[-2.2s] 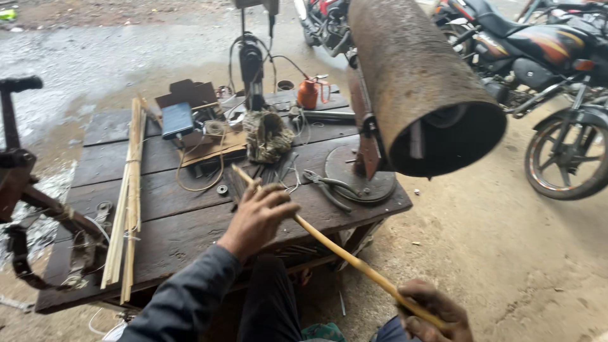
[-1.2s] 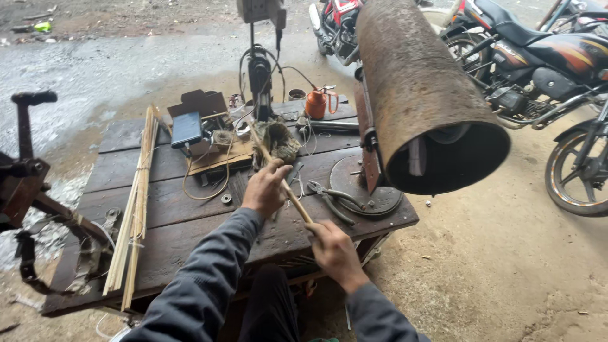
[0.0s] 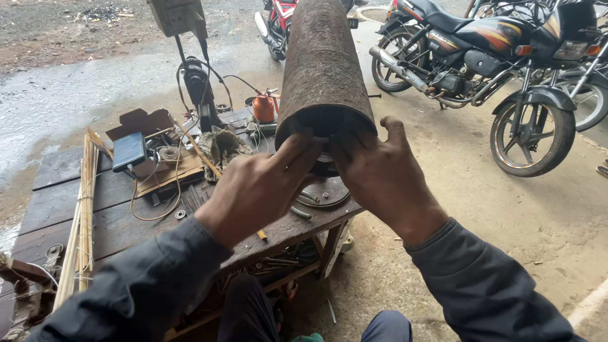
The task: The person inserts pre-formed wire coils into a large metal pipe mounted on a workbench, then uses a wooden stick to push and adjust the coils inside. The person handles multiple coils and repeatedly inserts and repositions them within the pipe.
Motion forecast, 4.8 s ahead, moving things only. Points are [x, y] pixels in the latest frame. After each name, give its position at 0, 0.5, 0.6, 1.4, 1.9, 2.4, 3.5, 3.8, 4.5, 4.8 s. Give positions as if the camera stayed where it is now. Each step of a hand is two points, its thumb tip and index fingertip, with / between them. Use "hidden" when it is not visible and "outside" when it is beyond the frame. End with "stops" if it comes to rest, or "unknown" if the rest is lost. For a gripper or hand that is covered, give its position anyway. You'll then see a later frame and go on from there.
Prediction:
left hand: [307, 170]/[313, 146] [300, 155]/[305, 147] [296, 155]/[303, 152] [283, 151]/[285, 87] [289, 152]/[287, 88] [293, 154]/[289, 90] [295, 159]/[288, 92] stops
right hand: [342, 159]/[335, 141] [346, 159]/[343, 151] [346, 157]/[343, 148] [319, 163]/[317, 139] [336, 153]/[325, 133] [316, 151]/[311, 133] [313, 155]/[316, 134] [310, 147]/[323, 134] [318, 140]/[315, 129] [316, 143]/[309, 134]

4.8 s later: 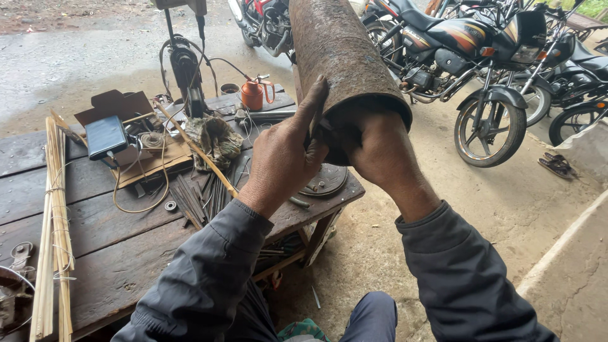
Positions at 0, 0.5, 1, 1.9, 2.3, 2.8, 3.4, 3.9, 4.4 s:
large rusty metal pipe: [340, 64] [340, 63] [339, 63] [339, 62] [338, 61] [336, 60] [334, 64] [328, 57] [326, 57]
gray wire coil: [329, 125] [335, 127] [332, 126] [328, 125] [328, 125] [325, 123] [322, 121] [287, 107] [287, 109]
left hand: [318, 147]/[318, 78] [318, 148]/[318, 77] [317, 145]/[317, 77] [316, 146]/[317, 80] [316, 144]/[316, 80] [326, 133]/[335, 104] [291, 121]/[290, 123] [270, 109]/[262, 110] [267, 126]/[267, 110]
right hand: [340, 130]/[333, 120] [357, 141]/[352, 123] [339, 133]/[346, 119] [335, 119]/[340, 115] [338, 122]/[342, 119] [348, 142]/[349, 123] [339, 133]/[368, 96] [305, 128]/[338, 92] [302, 129]/[339, 94]

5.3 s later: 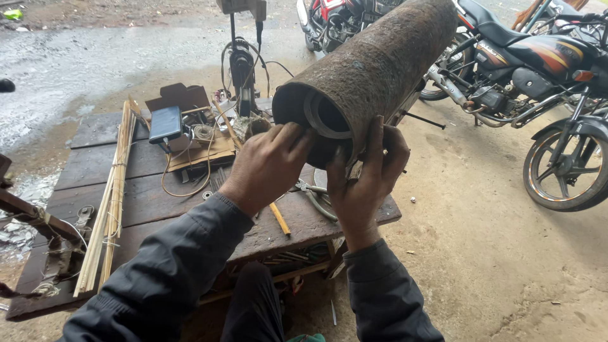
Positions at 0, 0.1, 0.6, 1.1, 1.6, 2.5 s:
gray wire coil: [321, 125] [321, 125] [321, 126] [322, 125] [322, 126] [335, 133]
left hand: [302, 146]/[309, 131] [303, 139]/[306, 129] [308, 145]/[311, 132] [312, 131]/[322, 143] [317, 145]/[312, 122] [239, 156]/[228, 144]
right hand: [339, 149]/[380, 117] [337, 148]/[381, 117] [341, 148]/[380, 118] [342, 150]/[382, 117] [340, 150]/[382, 118] [360, 156]/[403, 122]

